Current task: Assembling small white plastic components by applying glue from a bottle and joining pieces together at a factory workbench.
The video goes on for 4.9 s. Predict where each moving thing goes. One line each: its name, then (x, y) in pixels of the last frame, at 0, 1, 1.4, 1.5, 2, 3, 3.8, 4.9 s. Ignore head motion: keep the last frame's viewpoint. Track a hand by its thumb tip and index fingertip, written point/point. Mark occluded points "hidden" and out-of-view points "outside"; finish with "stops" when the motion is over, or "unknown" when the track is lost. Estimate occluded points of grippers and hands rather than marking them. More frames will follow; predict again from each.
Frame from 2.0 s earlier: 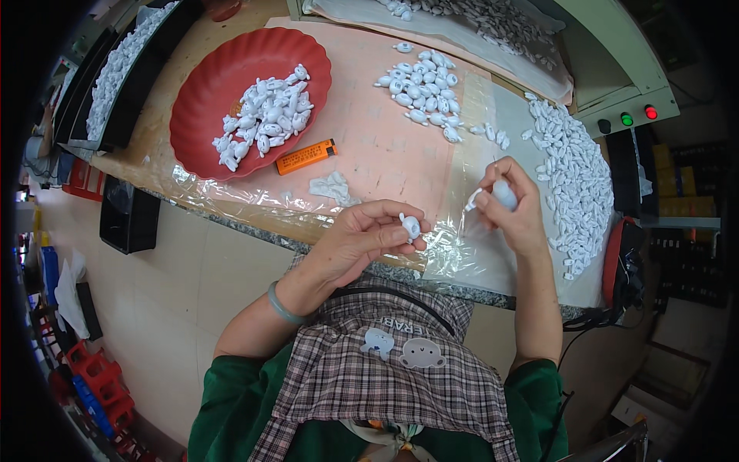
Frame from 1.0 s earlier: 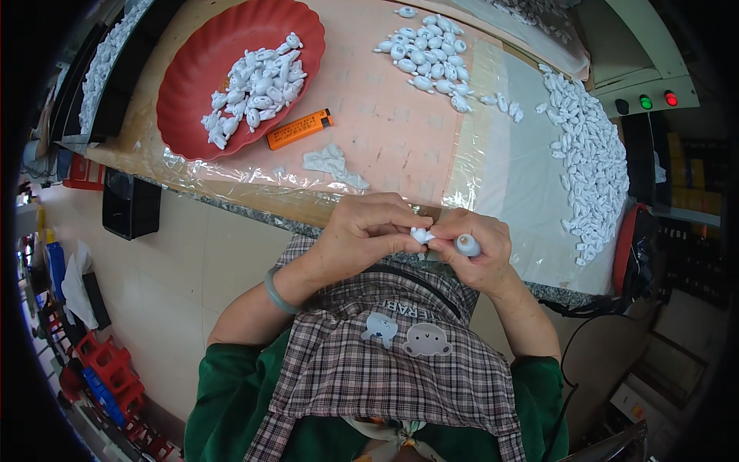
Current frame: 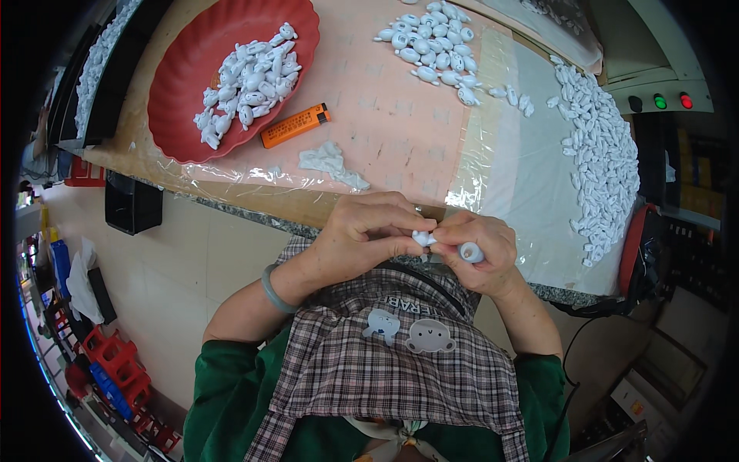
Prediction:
translucent glue bottle: (470, 252) (483, 257) (480, 243) (480, 244) (474, 245) (475, 218) (507, 213) (511, 216)
white plastic figurine body: (421, 238) (430, 244) (427, 231) (428, 233) (424, 234) (419, 217) hidden (194, 77)
small white plastic piece: (431, 240) hidden hidden hidden hidden (433, 219) hidden (188, 89)
left hand: (418, 251)/(432, 222) (427, 248)/(444, 226) (425, 236)/(440, 211) (425, 236)/(440, 212) (426, 238)/(437, 218) (410, 226)/(422, 206) (242, 85)/(232, 55) (452, 129)/(459, 118)
right hand: (432, 244)/(442, 237) (446, 242)/(458, 239) (446, 228)/(457, 222) (448, 228)/(455, 223) (443, 230)/(453, 226) (444, 215)/(445, 218) (481, 202)/(477, 204) (482, 205)/(482, 208)

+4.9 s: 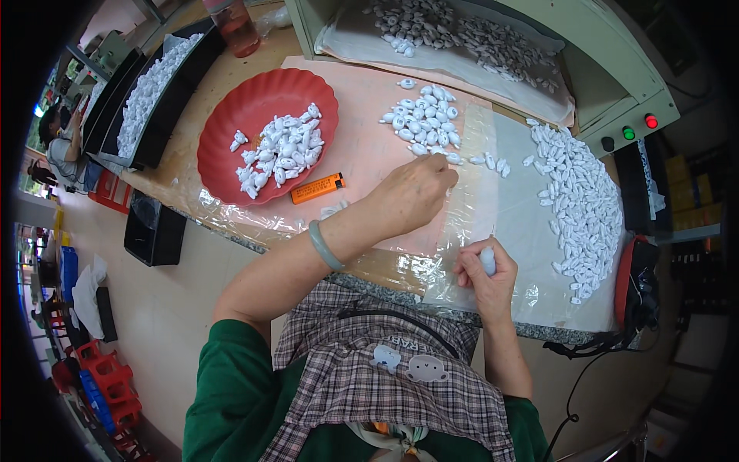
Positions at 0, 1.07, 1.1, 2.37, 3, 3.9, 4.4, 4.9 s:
translucent glue bottle: (488, 260) (483, 252) (481, 252) (495, 269) (488, 279) (485, 281) (487, 285) (479, 291)
white plastic figurine body: hidden (439, 233) (438, 234) (417, 256) (420, 262) (423, 266) (424, 269) (418, 260)
left hand: (439, 193)/(444, 184) (432, 232)/(445, 219) (430, 234)/(443, 221) (409, 261)/(428, 236) (410, 265)/(428, 249) (413, 269)/(432, 253) (414, 268)/(431, 255) (412, 264)/(420, 250)
right hand: (464, 253)/(464, 256) (468, 252)/(473, 238) (471, 253)/(475, 237) (503, 271)/(508, 240) (495, 288)/(505, 256) (492, 287)/(500, 261) (491, 299)/(506, 265) (479, 306)/(498, 272)

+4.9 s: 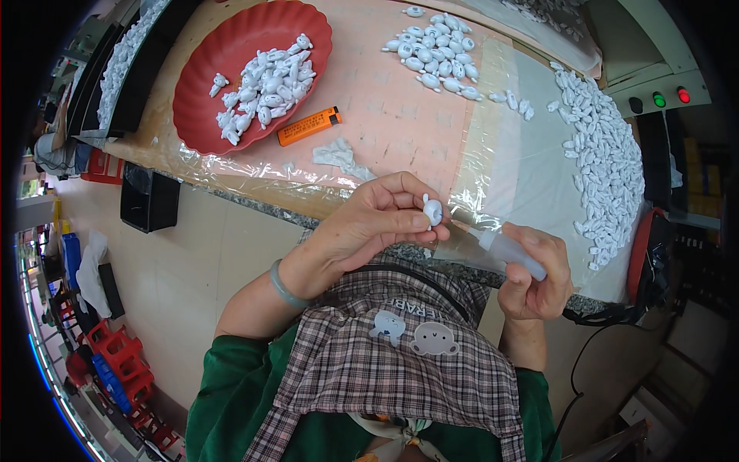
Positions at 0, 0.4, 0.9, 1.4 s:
translucent glue bottle: (508, 253) (522, 237) (543, 163) (546, 115)
right hand: (507, 273)/(530, 232) (529, 245)/(543, 213) (531, 164)/(539, 146) (531, 118)/(538, 108)

